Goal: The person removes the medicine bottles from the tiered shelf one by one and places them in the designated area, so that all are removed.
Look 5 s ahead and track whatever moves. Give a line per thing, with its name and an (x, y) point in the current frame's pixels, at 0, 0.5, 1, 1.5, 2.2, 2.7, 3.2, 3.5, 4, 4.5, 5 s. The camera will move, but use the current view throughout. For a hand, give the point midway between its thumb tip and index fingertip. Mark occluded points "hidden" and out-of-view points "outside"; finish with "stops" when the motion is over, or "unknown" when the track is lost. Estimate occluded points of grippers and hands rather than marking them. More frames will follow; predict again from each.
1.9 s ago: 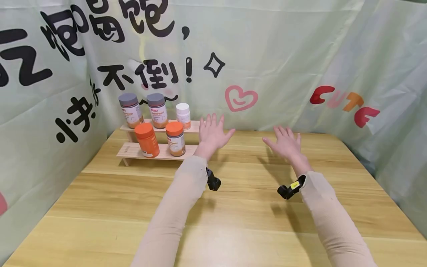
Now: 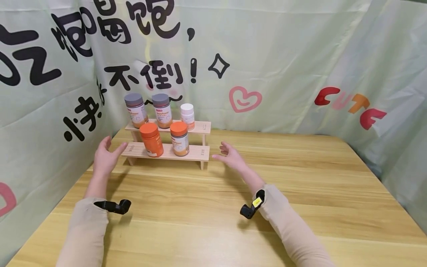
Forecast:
two-tier wooden shelf: (167, 141) (167, 141) (167, 141) (168, 141) (178, 145) (185, 148) (190, 151) stops
small white bottle: (187, 116) (187, 116) (187, 116) (189, 116) (199, 120) (207, 122) (213, 125) stops
gray-capped bottle: (163, 111) (163, 111) (163, 111) (163, 112) (174, 114) (181, 117) (186, 119) stops
gray-capped bottle: (137, 111) (137, 111) (137, 111) (137, 111) (147, 114) (154, 116) (159, 119) stops
orange-capped bottle with white label: (179, 139) (179, 139) (179, 139) (181, 139) (191, 143) (199, 146) (205, 150) stops
solid orange bottle: (151, 139) (151, 139) (151, 139) (153, 140) (162, 144) (170, 147) (175, 151) stops
left hand: (118, 139) (133, 146) (135, 147) (135, 147) (144, 152) (150, 155) (155, 158) stops
right hand: (220, 149) (211, 154) (208, 153) (209, 152) (220, 157) (227, 161) (233, 165) (235, 165) (251, 146) (245, 129) (228, 120)

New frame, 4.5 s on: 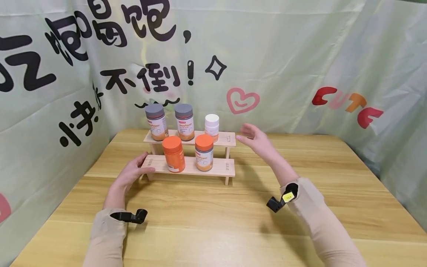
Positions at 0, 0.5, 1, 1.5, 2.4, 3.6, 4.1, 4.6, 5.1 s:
small white bottle: (212, 127) (212, 127) (212, 127) (220, 126) (266, 139) (261, 152) stops
right hand: (243, 130) (226, 122) (216, 123) (224, 123) (271, 137) (272, 137) (256, 118) (222, 104) (190, 106)

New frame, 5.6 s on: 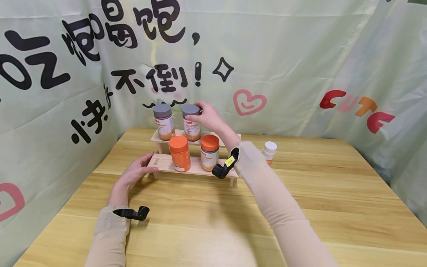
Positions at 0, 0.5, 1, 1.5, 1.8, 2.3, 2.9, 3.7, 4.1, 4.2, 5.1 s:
gray-capped bottle: (191, 122) (203, 119) (233, 114) (265, 117) (283, 121) (295, 138) (290, 152) stops
right hand: (192, 111) (205, 108) (238, 101) (271, 105) (292, 109) (304, 126) (298, 141) (299, 133) (285, 121) (276, 117) (198, 102)

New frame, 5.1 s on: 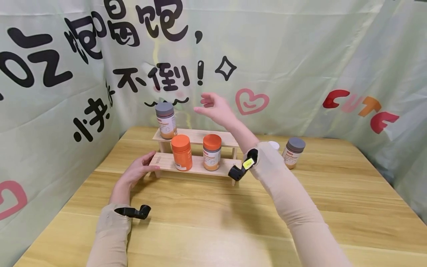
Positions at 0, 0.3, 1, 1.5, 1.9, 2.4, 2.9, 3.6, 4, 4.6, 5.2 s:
gray-capped bottle: (166, 121) (166, 121) (166, 121) (165, 121) (164, 121) (166, 121) (170, 123) (202, 117) (226, 113) (267, 111) (307, 119)
right hand: (201, 101) (184, 103) (165, 104) (164, 107) (165, 108) (167, 109) (171, 112) (205, 104) (232, 100) (275, 97) (319, 106)

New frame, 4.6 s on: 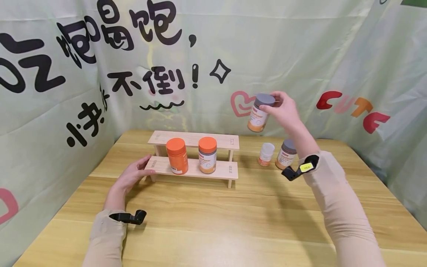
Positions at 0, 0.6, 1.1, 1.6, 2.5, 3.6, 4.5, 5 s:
gray-capped bottle: (261, 113) (301, 120) (319, 131) (317, 147) (310, 156) stops
right hand: (269, 99) (312, 108) (332, 120) (330, 137) (320, 147) (328, 137) (288, 116) (263, 121)

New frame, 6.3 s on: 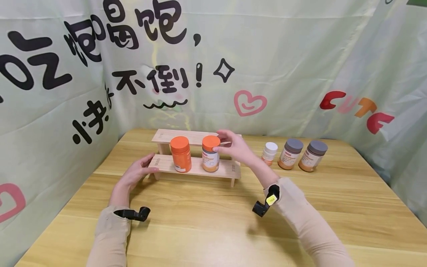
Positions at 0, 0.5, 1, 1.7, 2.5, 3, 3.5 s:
orange-capped bottle with white label: (211, 154) (211, 154) (216, 154) (242, 151) (270, 155) (276, 162) (276, 166)
right hand: (218, 141) (214, 143) (220, 144) (248, 140) (276, 145) (282, 153) (283, 156)

